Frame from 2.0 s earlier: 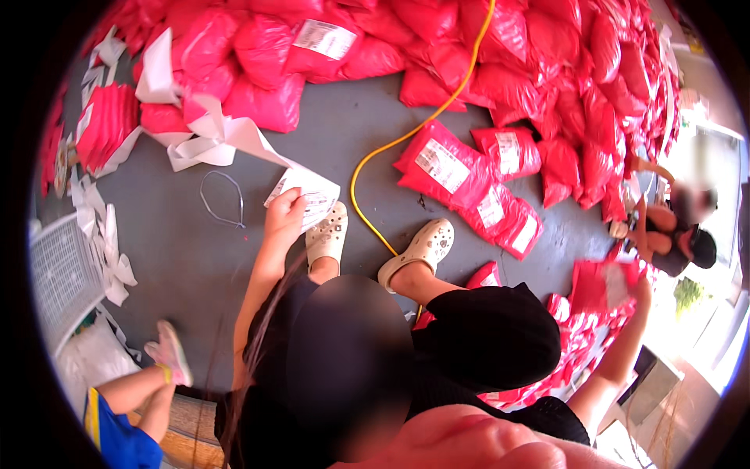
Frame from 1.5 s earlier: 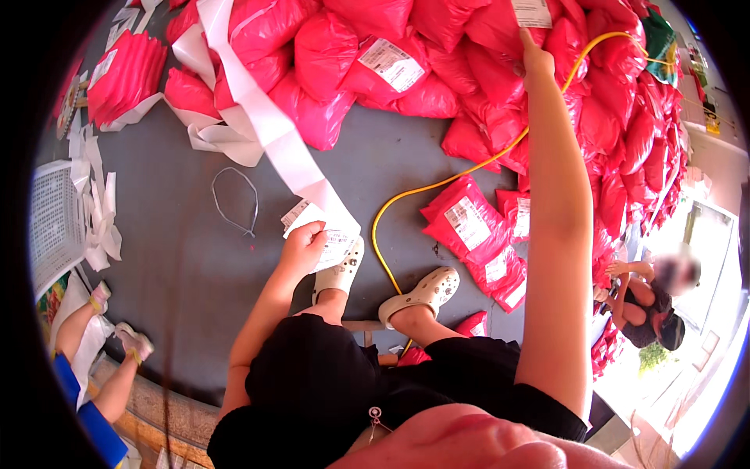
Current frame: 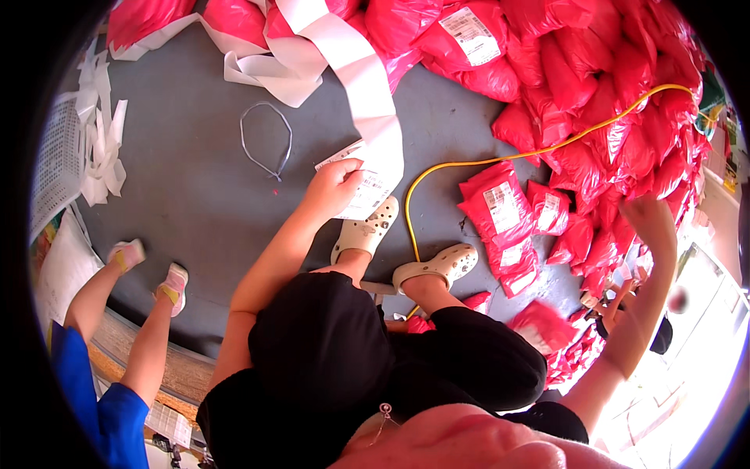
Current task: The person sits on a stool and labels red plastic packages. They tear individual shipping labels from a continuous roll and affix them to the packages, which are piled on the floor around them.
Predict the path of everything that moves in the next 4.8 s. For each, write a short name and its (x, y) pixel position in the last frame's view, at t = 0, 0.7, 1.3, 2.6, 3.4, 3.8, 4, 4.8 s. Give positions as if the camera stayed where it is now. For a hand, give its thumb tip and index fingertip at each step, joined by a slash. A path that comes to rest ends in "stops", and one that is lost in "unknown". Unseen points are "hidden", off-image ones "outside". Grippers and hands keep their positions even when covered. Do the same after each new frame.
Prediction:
strip of shipping labels: (369, 178) (380, 187) (387, 192) (426, 195) (427, 200) (421, 203) (410, 195) (391, 157)
red plastic package: (464, 39) (529, 198) hidden hidden hidden hidden hidden hidden
red plastic package: (547, 209) (549, 213) (550, 217) (537, 386) hidden hidden hidden hidden
red plastic package: (512, 254) (512, 254) (512, 254) (512, 254) (521, 342) hidden hidden hidden
left hand: (360, 175)/(364, 170) (376, 187)/(383, 183) (382, 196)/(386, 189) (422, 192)/(423, 188) (434, 189)/(434, 182) (427, 197)/(429, 192) (412, 186)/(415, 182) (396, 136)/(402, 129)
right hand: (625, 205)/(632, 215) (560, 230)/(533, 210) (515, 201)/(522, 203) (550, 376)/(556, 370) (523, 364)/(525, 364) (535, 272)/(533, 269) (505, 217)/(500, 217) (519, 311)/(523, 301)

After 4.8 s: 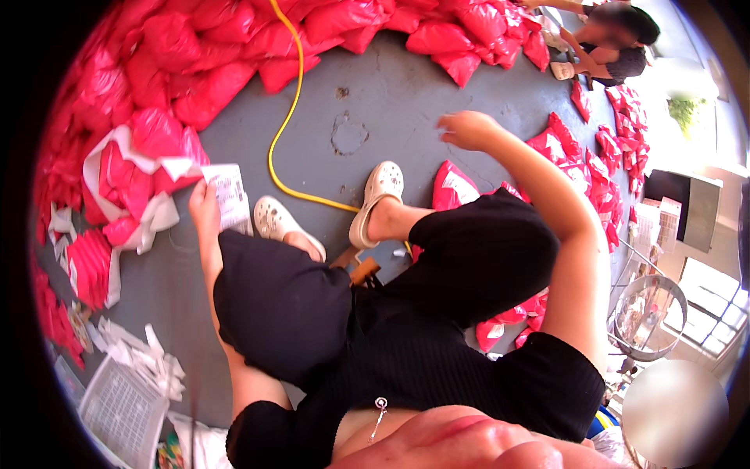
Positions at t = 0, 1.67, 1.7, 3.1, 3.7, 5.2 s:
strip of shipping labels: (225, 193) (239, 213) (237, 211) (199, 162) (197, 171) (225, 207)
white shipping label: hidden hidden hidden (189, 158) (176, 157) (231, 81)
left hand: (208, 185)/(211, 177) (225, 206)/(227, 206) (224, 206)/(226, 204) (207, 179)/(205, 171) (203, 176)/(206, 171) (209, 203)/(212, 199)
right hand: (444, 142)/(441, 132) (279, 140)/(282, 129) (262, 116)/(266, 100) (202, 148)/(208, 139) (194, 151)/(187, 145) (269, 68)/(261, 69)

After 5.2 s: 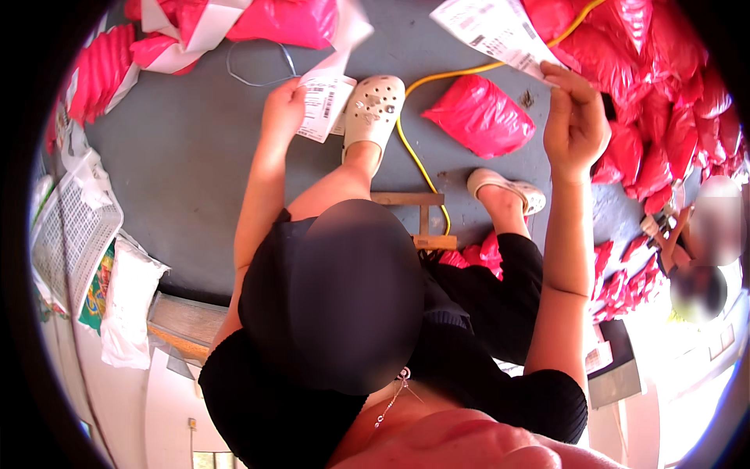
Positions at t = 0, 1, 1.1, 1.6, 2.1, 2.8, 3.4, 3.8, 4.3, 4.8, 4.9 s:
strip of shipping labels: (321, 103) (342, 99) (342, 99) (377, 85) (379, 64) (333, 64) (316, 117) (333, 113) (327, 109) stops
white shipping label: (492, 33) (503, 123) (506, 116) stops
white shipping label: hidden hidden hidden (370, 85) (381, 28) (339, 45) outside hidden hidden hidden hidden
left hand: (305, 87)/(311, 80) (330, 96)/(333, 88) (327, 96)/(330, 89) (359, 69)/(371, 59) (366, 89)/(371, 80) (345, 97)/(354, 85) (302, 109)/(310, 104) (321, 105)/(330, 100) (314, 99)/(325, 95) stops
right hand: (545, 83)/(541, 76) (488, 139)/(489, 127) (477, 128)/(485, 108) (423, 111)/(444, 77) (408, 51)/(422, 25) (358, 99)/(352, 90) outside unknown

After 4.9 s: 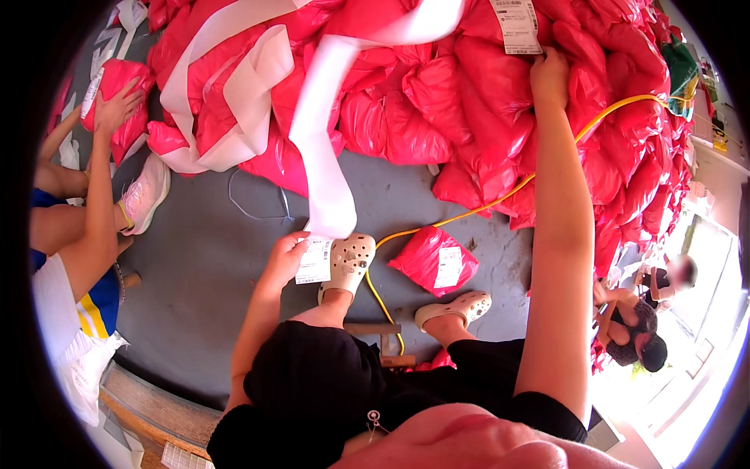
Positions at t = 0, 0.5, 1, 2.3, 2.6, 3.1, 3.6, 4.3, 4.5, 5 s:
strip of shipping labels: (315, 252) (307, 260) (324, 254) (333, 258) (319, 256) (335, 243) (322, 250) (354, 273) (373, 263) (391, 242)
white shipping label: (517, 25) (498, 126) (462, 281) (453, 285) (440, 292) (449, 296) (449, 296) hidden hidden hidden
red plastic package: (502, 56) (481, 133) (461, 281) (450, 279) (447, 284) (454, 287) stops
red plastic package: hidden hidden hidden hidden hidden (587, 81) (531, 181) (448, 291) (457, 307) (457, 307)
white shipping label: hidden hidden hidden hidden hidden hidden hidden (356, 274) (374, 264) (398, 209)
left hand: (306, 243)/(314, 238) (293, 250)/(298, 246) (319, 244)/(325, 240) (331, 254)/(338, 250) (313, 252)/(321, 245) (325, 244)/(332, 237) (317, 246)/(322, 241) (349, 254)/(356, 243) (364, 245)/(376, 230) (371, 271)/(371, 259)
right hand: (539, 53)/(541, 46) (557, 129)/(554, 120) (485, 296)/(486, 292) (460, 259)/(473, 249) (442, 258)/(449, 258) (558, 88)/(600, 87) (568, 215)/(571, 204) (473, 286)/(503, 278) (391, 291)/(417, 253) (396, 242)/(425, 209)

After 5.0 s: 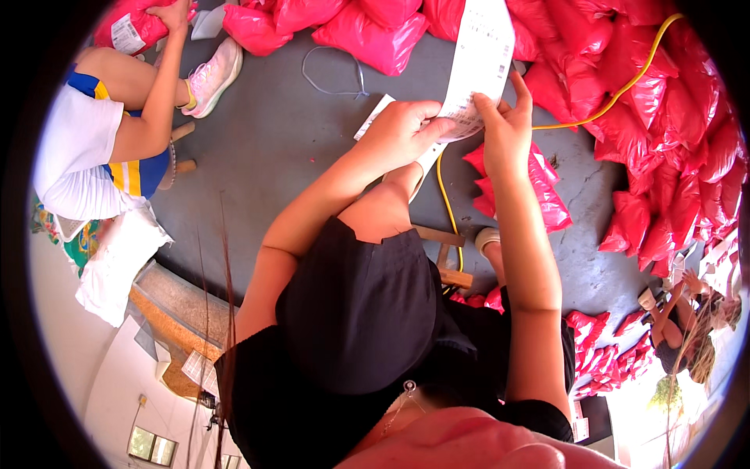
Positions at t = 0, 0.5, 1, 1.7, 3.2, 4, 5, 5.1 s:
strip of shipping labels: (471, 100) (463, 108) (417, 125) (411, 133) (403, 97) (411, 111) (383, 100) (383, 104)
red plastic package: (513, 149) (513, 149) (513, 149) (513, 149) (513, 149) (593, 290) hidden hidden
white shipping label: (536, 157) (536, 157) (536, 157) (536, 157) (536, 157) (578, 288) hidden hidden
red plastic package: (537, 193) (537, 193) (537, 193) (520, 194) (567, 382) hidden hidden hidden
white shipping label: (480, 64) (460, 96) (534, 127) (526, 199) (565, 386) hidden hidden hidden
left hand: (445, 126)/(447, 117) (456, 137)/(457, 131) (409, 108)/(414, 103) (410, 116)/(416, 113) (397, 78)/(403, 79) (400, 100)/(408, 94) (365, 88)/(373, 83) (364, 89)/(372, 84)
right hand: (477, 95)/(509, 78) (472, 134)/(476, 125) (582, 152)/(580, 147) (518, 249)/(520, 241) (602, 382)/(612, 393) (584, 294)/(592, 283) (516, 49)/(513, 53) (515, 56)/(511, 57)

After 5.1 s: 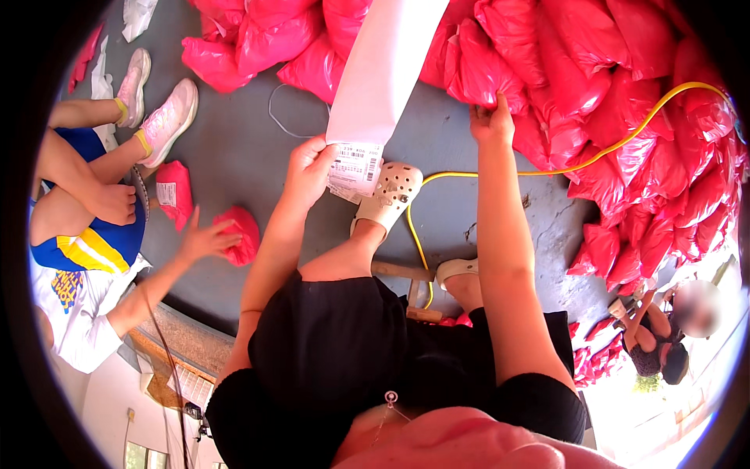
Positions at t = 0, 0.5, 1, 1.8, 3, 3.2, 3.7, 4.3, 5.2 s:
strip of shipping labels: (355, 162) (336, 154) (340, 135) (366, 117) (335, 154) (346, 146) (344, 149) (345, 150) (347, 132)
red plastic package: (484, 67) (440, 147) (444, 169) stops
red plastic package: (438, 53) (438, 53) (449, 78) (455, 104) stops
white shipping label: (355, 166) (336, 160) (341, 142) (368, 80) (497, 141) (496, 101) (472, 112) stops
left hand: (336, 145)/(345, 139) (317, 134)/(326, 127) (323, 119)/(330, 112) (357, 137)/(363, 128) (322, 144)/(327, 139) (334, 143)/(338, 138) (330, 142)/(334, 137) (331, 141)/(337, 133) (331, 121)/(338, 113)
right hand: (498, 95)/(494, 94) (443, 156)/(461, 135) (463, 114)/(448, 88) (388, 107)/(418, 67) (515, 186)/(514, 177) (503, 152)/(504, 143) (467, 148)/(472, 128) (459, 93)/(462, 70) (442, 81)/(446, 53)

